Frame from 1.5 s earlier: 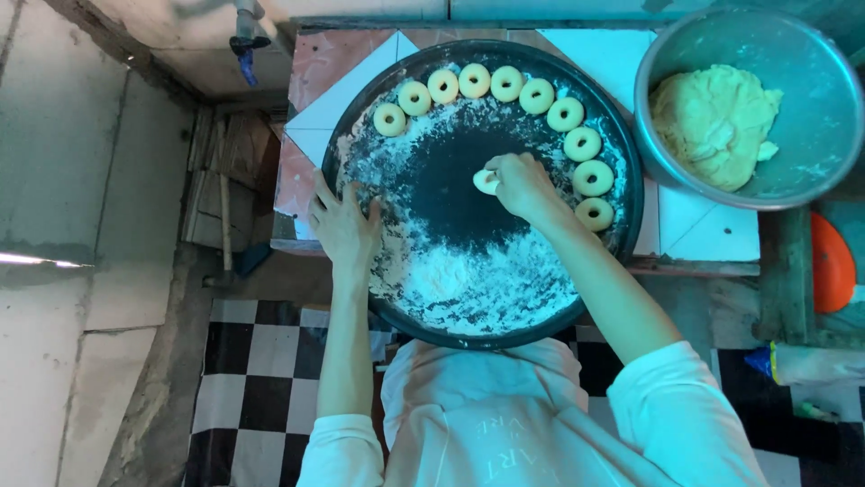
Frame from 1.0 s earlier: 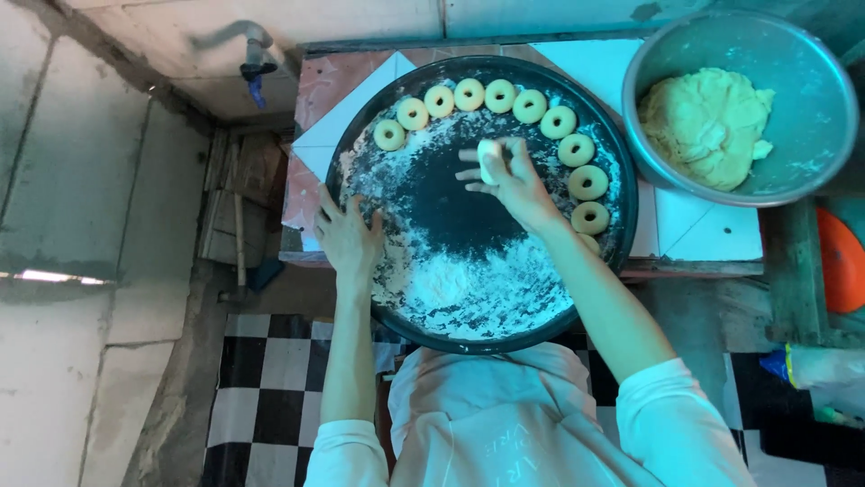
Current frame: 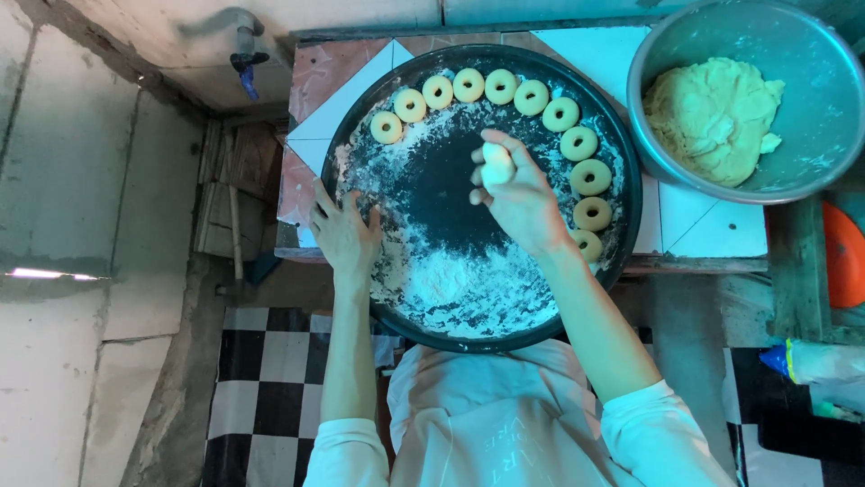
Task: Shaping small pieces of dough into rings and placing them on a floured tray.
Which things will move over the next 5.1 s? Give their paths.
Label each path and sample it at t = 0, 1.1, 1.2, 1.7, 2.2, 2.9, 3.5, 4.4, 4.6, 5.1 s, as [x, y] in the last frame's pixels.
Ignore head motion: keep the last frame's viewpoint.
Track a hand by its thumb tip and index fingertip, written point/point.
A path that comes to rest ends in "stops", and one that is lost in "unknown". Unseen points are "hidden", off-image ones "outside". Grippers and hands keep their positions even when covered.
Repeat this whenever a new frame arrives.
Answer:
small dough ball: [496, 165] hidden hidden [458, 232] hidden hidden hidden hidden hidden [493, 241]
left hand: [374, 208]/[356, 197] [482, 179]/[468, 123] [522, 198]/[494, 145] [427, 191]/[459, 212] [471, 218]/[466, 167] [453, 214]/[488, 163] [412, 207]/[455, 152] [408, 217]/[446, 160] [449, 233]/[473, 176] [439, 233]/[478, 185]
right hand: [495, 176]/[486, 137] [489, 178]/[503, 125] [482, 169]/[501, 116] [474, 192]/[480, 198] [469, 227]/[468, 202] [470, 211]/[487, 142] [431, 323]/[435, 232] [467, 237]/[483, 155] [427, 304]/[428, 224] [487, 217]/[494, 157]

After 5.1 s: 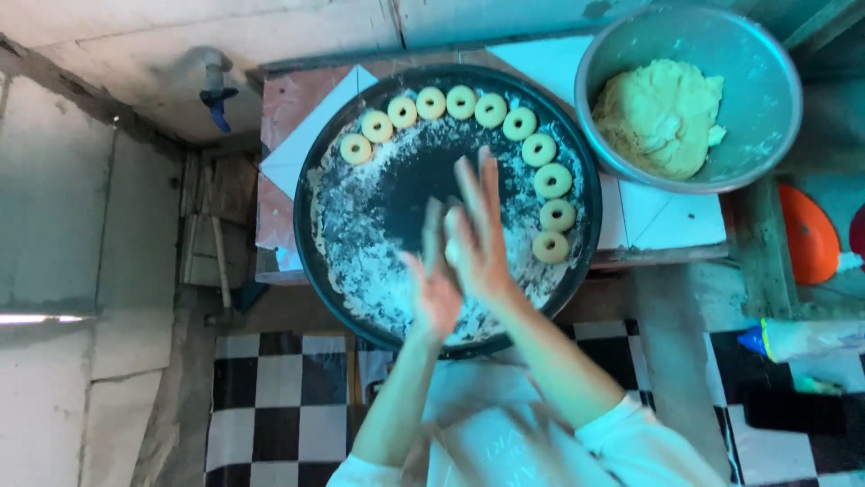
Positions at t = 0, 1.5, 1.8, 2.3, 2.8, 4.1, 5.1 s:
small dough ball: [454, 252] hidden hidden hidden hidden [465, 210] [469, 218]
left hand: [400, 248]/[438, 200] [348, 243]/[319, 226] [346, 243]/[318, 228] [344, 252]/[316, 236] [345, 255]/[318, 237] [340, 248]/[319, 234] [341, 251]/[333, 245]
right hand: [446, 229]/[448, 173] [415, 226]/[398, 203] [422, 172]/[415, 141] [432, 179]/[426, 144] [444, 195]/[430, 164] [464, 199]/[462, 207] [434, 181]/[445, 196]

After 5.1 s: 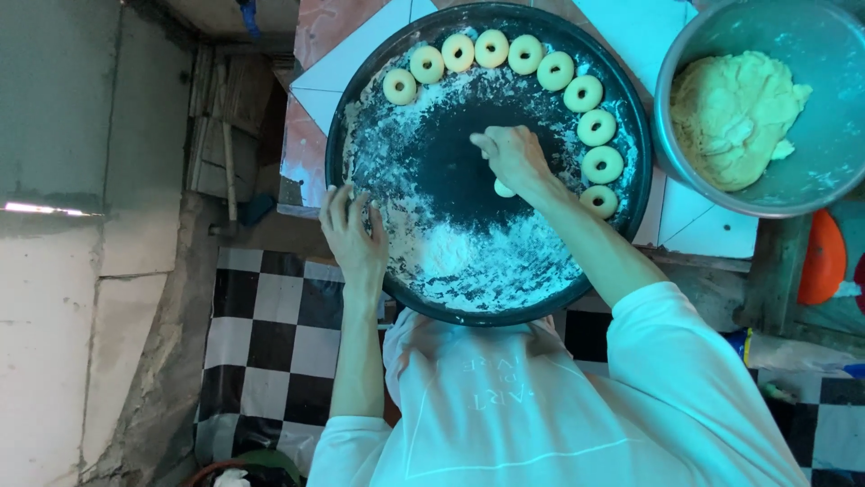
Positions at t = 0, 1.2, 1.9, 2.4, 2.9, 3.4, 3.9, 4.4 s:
small dough ball: [506, 185] [506, 185] [506, 185] [506, 185] [506, 185] [506, 185] [498, 165] [489, 143]
left hand: [373, 202]/[365, 194] [473, 152]/[480, 155] [471, 147]/[479, 146] [477, 153]/[482, 147] [483, 154]/[484, 144] [474, 138]/[480, 135] [494, 150]/[503, 133] [498, 133]/[498, 113]
right hand: [478, 141]/[486, 159] [481, 147]/[487, 149] [492, 145]/[487, 142] [493, 146]/[486, 140] [502, 140]/[502, 141] [495, 147]/[482, 135] [505, 153]/[489, 106] [494, 151]/[491, 140]

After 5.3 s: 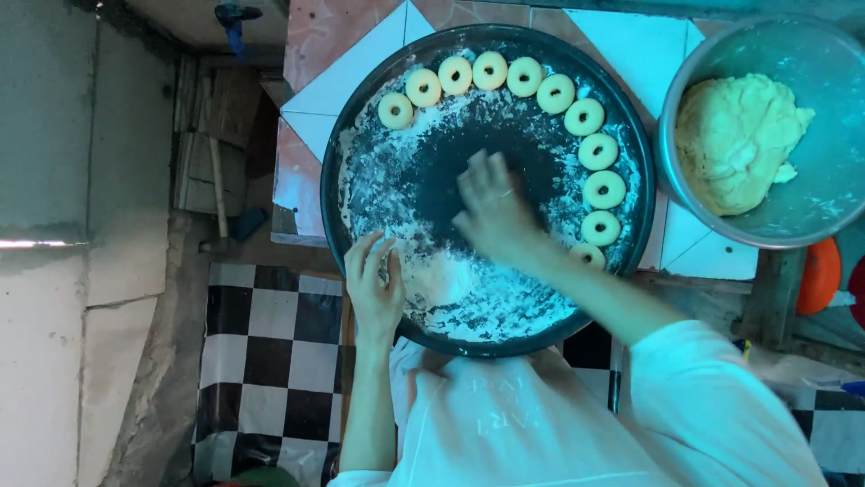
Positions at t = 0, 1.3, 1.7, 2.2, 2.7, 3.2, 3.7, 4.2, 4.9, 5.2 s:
small dough ball: hidden hidden hidden hidden [505, 185] [479, 195] hidden hidden hidden hidden
right hand: [454, 208]/[459, 164] [416, 149]/[424, 104] [399, 185]/[399, 138] [459, 235]/[460, 193] [487, 221]/[509, 177] [460, 228]/[458, 198] [465, 214]/[453, 183] [475, 206]/[456, 162] [412, 183]/[412, 143] [466, 204]/[453, 158]

